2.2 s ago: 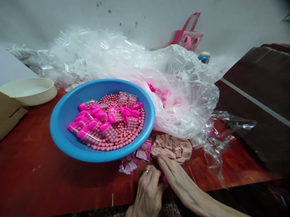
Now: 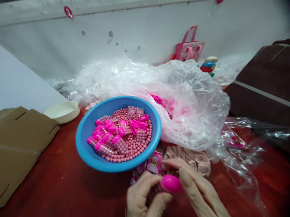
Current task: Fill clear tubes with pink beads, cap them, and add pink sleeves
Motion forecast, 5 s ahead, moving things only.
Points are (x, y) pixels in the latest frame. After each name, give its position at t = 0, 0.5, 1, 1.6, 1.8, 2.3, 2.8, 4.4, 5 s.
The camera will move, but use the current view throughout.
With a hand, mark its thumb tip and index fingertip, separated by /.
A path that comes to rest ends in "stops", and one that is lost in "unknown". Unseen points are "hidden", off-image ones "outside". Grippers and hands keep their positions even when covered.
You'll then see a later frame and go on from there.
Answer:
bead-filled tube with pink cap: (167, 186) (115, 142) (123, 140) hidden hidden hidden hidden (120, 144) (120, 144)
clear tube of pink beads: (141, 134) (141, 134) (141, 134) (141, 133) (141, 133) (141, 131) (146, 131) (162, 187) (164, 185)
pink flip-top cap: (144, 119) hidden hidden hidden (138, 121) (140, 110) (163, 128) hidden (169, 184)
right hand: (170, 178)/(162, 167) (132, 126)/(131, 130) (141, 126)/(139, 126) (136, 126)/(136, 122) (137, 123)/(137, 121) (140, 110)/(139, 108) (163, 125)/(157, 123) unknown

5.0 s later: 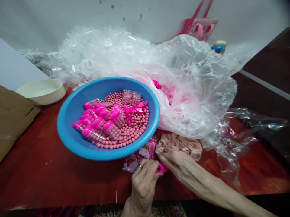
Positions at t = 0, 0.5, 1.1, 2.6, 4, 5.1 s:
clear tube of pink beads: (157, 171) hidden hidden hidden (163, 183) (119, 130)
pink flip-top cap: (161, 169) (159, 172) hidden hidden (165, 169) (116, 120)
left hand: (158, 169)/(163, 163) (154, 166)/(161, 165) (155, 171)/(164, 168) (157, 169)/(167, 169) (168, 184)/(166, 187) (121, 123)/(116, 114)
right hand: (171, 168)/(160, 166) (156, 155)/(154, 158) (156, 154)/(152, 159) (153, 153)/(152, 160) (156, 149)/(154, 158) (139, 103)/(138, 105)

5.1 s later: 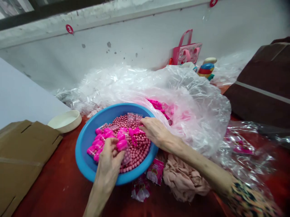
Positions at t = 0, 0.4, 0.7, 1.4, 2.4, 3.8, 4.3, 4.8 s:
clear tube of pink beads: (125, 154) (128, 152) (133, 151) stops
clear tube of pink beads: hidden hidden hidden (128, 119) hidden (167, 202) hidden hidden
pink flip-top cap: (133, 137) (133, 137) (133, 140) (130, 132) (170, 165) (169, 195) (173, 198) (177, 201)
left hand: (125, 148)/(121, 140) (124, 144)/(123, 143) (122, 148)/(122, 151) (133, 119)/(131, 118) unknown
right hand: (140, 127)/(139, 129) (133, 135)/(132, 131) (128, 137)/(129, 133) (133, 139)/(127, 131) (168, 155)/(167, 150) (179, 201)/(169, 200) (159, 175)/(158, 183) (157, 179)/(149, 178)

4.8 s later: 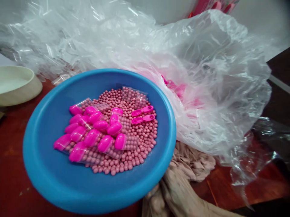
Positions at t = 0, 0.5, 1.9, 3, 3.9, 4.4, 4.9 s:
clear tube of pink beads: hidden hidden hidden (181, 216) (144, 147) stops
pink flip-top cap: (173, 188) (177, 190) hidden (185, 204) (134, 156) stops
clear tube of pink beads: hidden hidden hidden hidden (137, 99) (130, 94) (181, 202)
pink flip-top cap: (143, 119) (143, 119) (143, 119) (143, 119) (135, 121) (145, 120) (201, 177)
right hand: (159, 173)/(148, 169) (180, 160)/(178, 174) (159, 169)/(159, 177) unknown

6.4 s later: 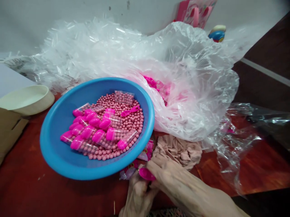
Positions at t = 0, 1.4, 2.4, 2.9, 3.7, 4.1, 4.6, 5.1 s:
clear tube of pink beads: (146, 182) hidden (155, 200) (161, 199) (154, 185) (146, 184) (148, 192) (149, 193)
pink flip-top cap: (147, 174) (151, 175) (163, 215) (175, 198) (158, 180) (154, 179) (157, 187) (150, 189)
left hand: (154, 183)/(154, 181) (158, 179)/(161, 183) (163, 214)/(170, 194) (162, 191)/(161, 191) (158, 185)/(158, 185) (154, 179)/(155, 179) (153, 186)/(156, 183) (152, 186)/(159, 184)
right hand: (173, 190)/(152, 170) (172, 183)/(150, 164) (160, 200)/(159, 196) (184, 194)/(165, 183) (173, 190)/(158, 174) (162, 187)/(152, 168) (160, 183)/(151, 164) (154, 168)/(148, 165)

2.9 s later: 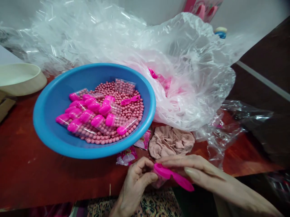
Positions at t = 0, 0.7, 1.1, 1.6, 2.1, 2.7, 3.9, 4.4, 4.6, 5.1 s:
clear tube of pink beads: (157, 179) (149, 169) (142, 168) (145, 174) (145, 175) (147, 175) hidden hidden hidden hidden
pink flip-top cap: (172, 176) (155, 164) (152, 163) (156, 170) (149, 171) (152, 170) (151, 168) (149, 170) (152, 171) (147, 172)
left hand: (158, 172)/(157, 173) (153, 169)/(153, 169) (150, 164)/(151, 163) (149, 169)/(153, 166) (148, 169)/(155, 168) (149, 168)/(153, 167) (150, 170)/(154, 172) (150, 170)/(153, 164) (151, 170)/(153, 169) (149, 169)/(155, 166)
right hand: (180, 171)/(163, 164) (167, 173)/(155, 158) (158, 170)/(150, 152) (157, 165)/(148, 150) (153, 151)/(147, 149) (151, 174)/(152, 162) (156, 169)/(145, 152) (153, 175)/(147, 154) (155, 180)/(146, 154) (140, 149)/(138, 158)

